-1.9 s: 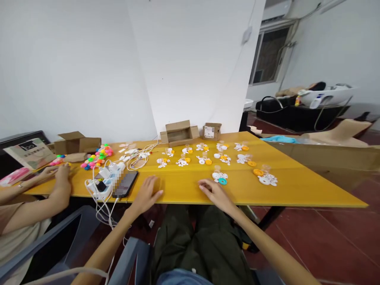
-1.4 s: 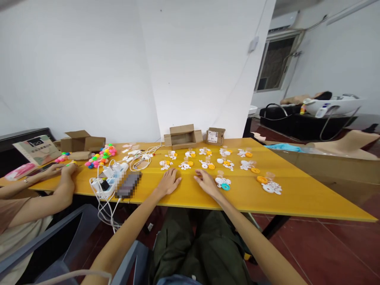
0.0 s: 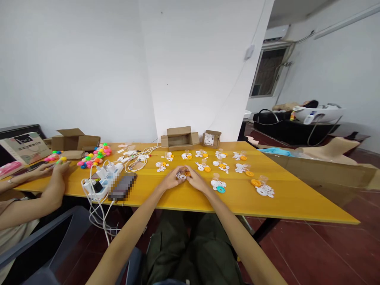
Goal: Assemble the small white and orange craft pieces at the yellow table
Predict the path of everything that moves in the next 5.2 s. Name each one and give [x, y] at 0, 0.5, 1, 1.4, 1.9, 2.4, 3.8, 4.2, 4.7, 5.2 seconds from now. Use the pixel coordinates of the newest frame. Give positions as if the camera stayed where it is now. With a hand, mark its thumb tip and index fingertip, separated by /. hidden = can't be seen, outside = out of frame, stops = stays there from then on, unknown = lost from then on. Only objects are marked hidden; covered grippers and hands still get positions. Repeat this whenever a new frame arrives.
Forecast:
white plastic disc pieces: [182, 177] [183, 182] stops
left hand: [185, 180]/[185, 168] [181, 184]/[184, 171] [177, 181]/[181, 179] [178, 181]/[181, 182] [179, 183]/[180, 184] [178, 183]/[180, 184] [190, 184]/[191, 185] [184, 179]/[185, 179] [179, 173]/[180, 176] [180, 178]/[181, 178]
right hand: [185, 177]/[180, 167] [186, 181]/[181, 170] [180, 174]/[178, 170] [180, 172]/[178, 170] [187, 178]/[187, 176] [187, 177]/[186, 176] [190, 175]/[190, 178] [189, 176]/[189, 179] [184, 183]/[184, 182] [183, 186]/[183, 185]

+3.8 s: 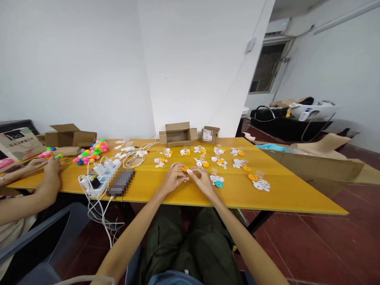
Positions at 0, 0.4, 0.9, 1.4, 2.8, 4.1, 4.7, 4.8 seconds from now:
left hand: [188, 179]/[189, 181] [182, 174]/[183, 175] [177, 169]/[178, 171] [178, 174]/[180, 174] [184, 181]/[184, 179] stops
right hand: [188, 171]/[188, 174] [187, 172]/[187, 174] [182, 178]/[182, 178] [182, 181]/[181, 180] [189, 177]/[185, 180] stops

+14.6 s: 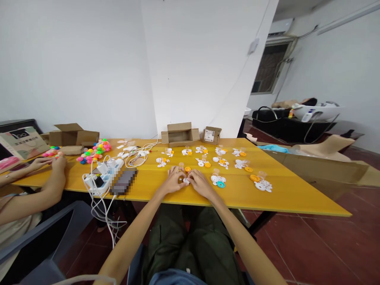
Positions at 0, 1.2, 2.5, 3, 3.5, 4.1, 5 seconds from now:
left hand: [187, 184]/[186, 182] [188, 184]/[187, 181] [178, 181]/[182, 181] [180, 180]/[182, 182] [183, 177]/[185, 182] [184, 178]/[186, 182] [182, 182]/[186, 182]

